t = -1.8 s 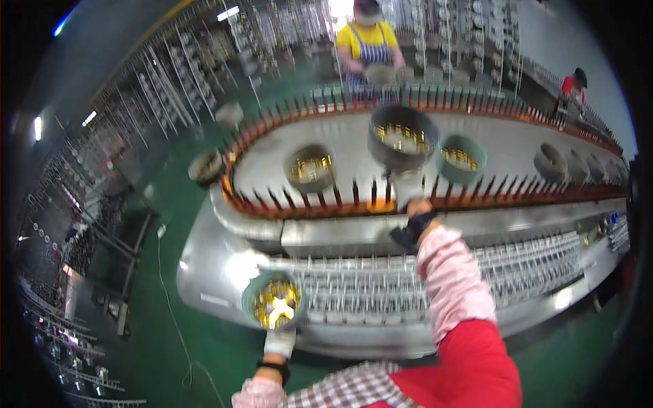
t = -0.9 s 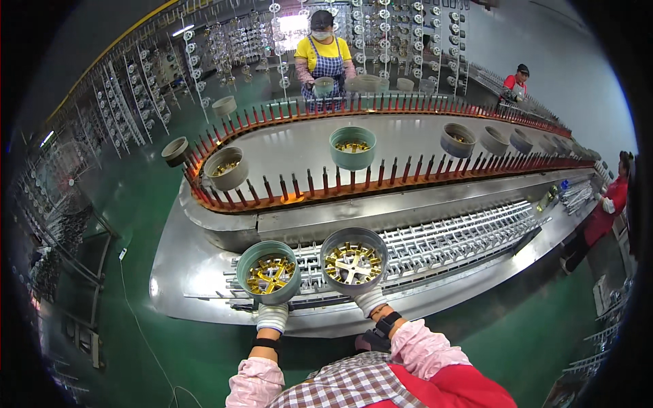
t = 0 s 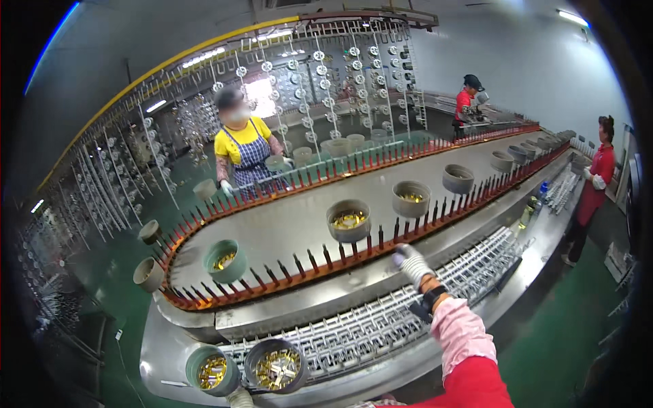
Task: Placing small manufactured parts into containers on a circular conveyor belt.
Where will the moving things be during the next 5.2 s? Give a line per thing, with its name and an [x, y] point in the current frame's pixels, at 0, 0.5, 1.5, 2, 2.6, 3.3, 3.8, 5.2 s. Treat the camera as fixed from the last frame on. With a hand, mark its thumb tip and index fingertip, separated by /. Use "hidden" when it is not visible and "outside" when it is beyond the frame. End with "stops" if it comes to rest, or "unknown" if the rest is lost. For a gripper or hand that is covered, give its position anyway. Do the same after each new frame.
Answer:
gray wheel rim with gold spokes: [410, 198] [391, 205] [361, 335] [361, 337] [361, 343] stops
blue-gray wheel rim with gold spokes: [517, 154] [517, 154] [517, 154] [517, 154] [517, 154] [459, 171] [474, 243] [443, 297]
left hand: [240, 388]/[241, 390] [247, 397]/[245, 400] [244, 389]/[245, 391] [244, 396]/[234, 395] [359, 374]/[354, 371] [354, 376]/[349, 374] [358, 365]/[354, 361] [400, 355]/[386, 351]
right hand: [391, 259]/[393, 250] [383, 236]/[383, 234] [365, 355]/[360, 351] [354, 362]/[349, 357] [451, 238]/[448, 231] [447, 200]/[445, 199] [448, 288]/[443, 280] [421, 328]/[415, 322]

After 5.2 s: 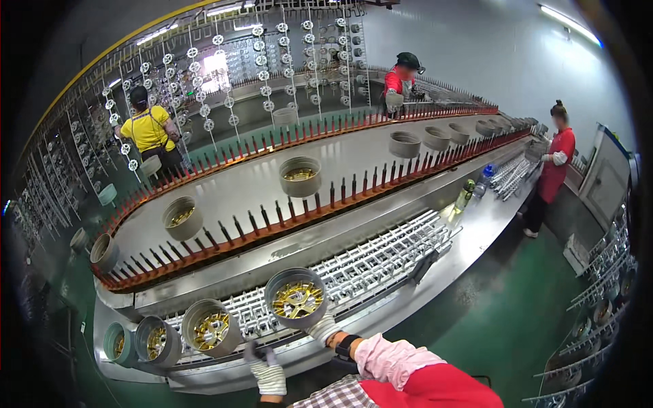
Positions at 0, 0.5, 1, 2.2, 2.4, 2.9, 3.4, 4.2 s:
blue-gray wheel rim with gold spokes: [297, 298] [293, 307] [292, 316] [290, 305] [285, 305] [268, 316] [303, 308] [303, 308]
gray wheel rim with gold spokes: [437, 138] [437, 138] [408, 154] [366, 267] [359, 270] [344, 281] [378, 268] [378, 268]
gray wheel rim with gold spokes: hidden hidden hidden [469, 128] [469, 128] [469, 128] [469, 128] [442, 146]
left hand: [267, 350]/[251, 342] [296, 348]/[294, 344] [290, 348]/[285, 342] [288, 337]/[286, 337] [286, 333]/[283, 330] [281, 342]/[276, 336] [298, 343]/[292, 339] [299, 354]/[295, 356]
right hand: [302, 322]/[298, 315] [382, 233]/[375, 232] [404, 176]/[405, 173] [363, 290]/[359, 282] [361, 295]/[357, 286] [356, 303]/[352, 294] [414, 274]/[400, 268] [439, 169]/[443, 163]

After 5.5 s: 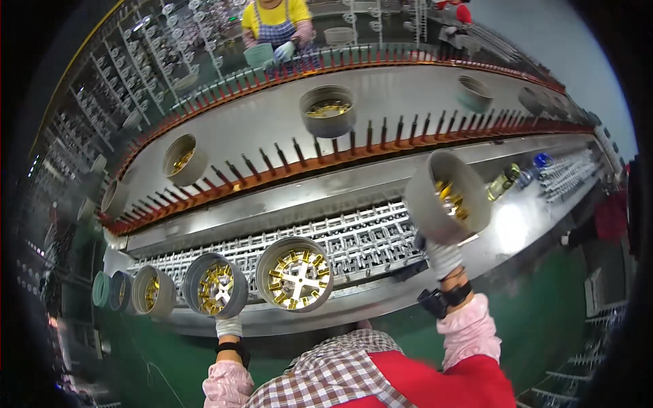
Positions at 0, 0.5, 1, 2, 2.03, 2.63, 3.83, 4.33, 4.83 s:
green wheel rim with gold spokes: [102, 289] [102, 289] [97, 301] [52, 291] [47, 296] hidden hidden hidden hidden
blue-gray wheel rim with gold spokes: [121, 292] [121, 292] [114, 306] [73, 316] [70, 324] hidden hidden hidden hidden
gray wheel rim with gold spokes: [153, 291] [153, 291] [165, 287] [151, 272] [147, 277] [112, 379] hidden hidden hidden
blue-gray wheel rim with gold spokes: [215, 286] [215, 286] [224, 281] [206, 308] [203, 314] [186, 389] hidden hidden hidden
gray wheel rim with gold spokes: [448, 198] [391, 263] [348, 292] hidden hidden hidden hidden hidden hidden
long metal rack with pegs: [182, 309] [182, 309] [213, 299] [176, 313] [173, 319] outside hidden hidden hidden
left hand: [225, 312]/[221, 302] [229, 311]/[227, 302] [231, 300]/[227, 292] [139, 366]/[145, 352] [136, 373]/[143, 361] unknown
right hand: [422, 226]/[422, 226] [380, 270]/[382, 260] [380, 279]/[382, 267] [289, 331]/[284, 320] [287, 333]/[282, 322] [281, 369]/[270, 361] outside [205, 398]/[202, 393] [172, 371]/[173, 364]

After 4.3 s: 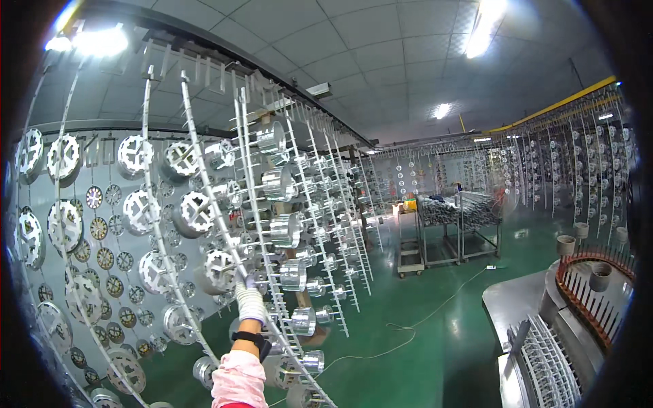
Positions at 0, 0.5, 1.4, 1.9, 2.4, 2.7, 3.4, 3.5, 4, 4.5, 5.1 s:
long metal rack with pegs: hidden hidden hidden hidden [562, 391] hidden [555, 370] [553, 371] [552, 362] [551, 349] [556, 347]
left hand: [250, 276]/[243, 270] [234, 292]/[226, 284] [490, 300]/[492, 299] [533, 315]/[538, 312] [534, 300]/[536, 300] [519, 292]/[521, 290] [500, 310]/[505, 307] [498, 312]/[502, 310] [512, 303]/[512, 304] [515, 304]/[518, 304] [570, 297]/[575, 297]
right hand: outside outside [505, 387]/[509, 389] [528, 373]/[528, 379] [551, 369]/[550, 374] unknown

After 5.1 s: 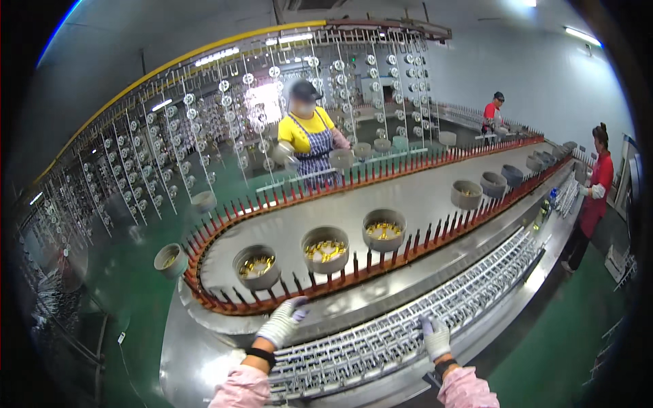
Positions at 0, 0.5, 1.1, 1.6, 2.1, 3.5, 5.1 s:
long metal rack with pegs: [408, 352] [415, 350] [396, 358] [397, 359] [470, 328] stops
gray wheel rim with gold spokes: [325, 250] [300, 267] [176, 316] [228, 374] [278, 380] [280, 384] [288, 379]
dark gray wheel rim with gold spokes: [493, 184] [493, 184] [493, 184] [493, 184] [493, 184] [397, 302] [384, 353]
left hand: [307, 309]/[304, 299] [307, 286]/[306, 283] [200, 325]/[203, 321] [257, 382]/[264, 380] [301, 399]/[296, 388] [298, 404]/[295, 400] [307, 395]/[302, 389]
right hand: [425, 320]/[422, 324] [433, 322]/[429, 326] [438, 310]/[432, 312] [439, 306]/[436, 309] [436, 309]/[438, 311] [397, 329]/[397, 315] [387, 376]/[381, 366]

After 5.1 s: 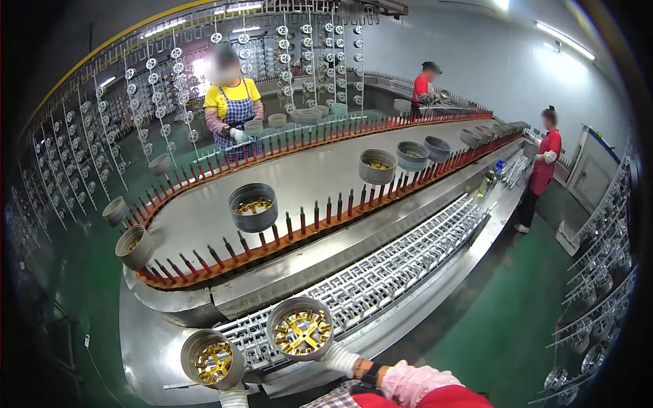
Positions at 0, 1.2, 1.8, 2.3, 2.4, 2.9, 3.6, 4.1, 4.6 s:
gray wheel rim with gold spokes: [213, 359] [236, 366] [241, 349] [254, 348] stops
dark gray wheel rim with gold spokes: [301, 328] [334, 314] stops
blue-green wheel rim with gold spokes: [412, 156] [397, 152] [440, 233] [431, 251] [430, 252] [457, 230] [432, 249] [447, 229] [445, 238]
gray wheel rim with gold spokes: hidden hidden [474, 143] [474, 143] [474, 143] [474, 143] [442, 155] [465, 153] [477, 206]
left hand: [240, 374]/[235, 367] [266, 390]/[263, 389] [268, 376]/[266, 378] [272, 368]/[262, 363] [281, 361]/[263, 363] [408, 306]/[393, 303] [396, 310]/[391, 308] [407, 292]/[404, 295] [403, 295]/[397, 295]
right hand: [313, 352]/[306, 342] [391, 171]/[387, 164] [410, 283]/[406, 280] [397, 294]/[392, 293] [395, 296]/[391, 294] [425, 282]/[414, 281] [428, 178]/[427, 171] [449, 176]/[446, 174] [448, 246]/[442, 242]

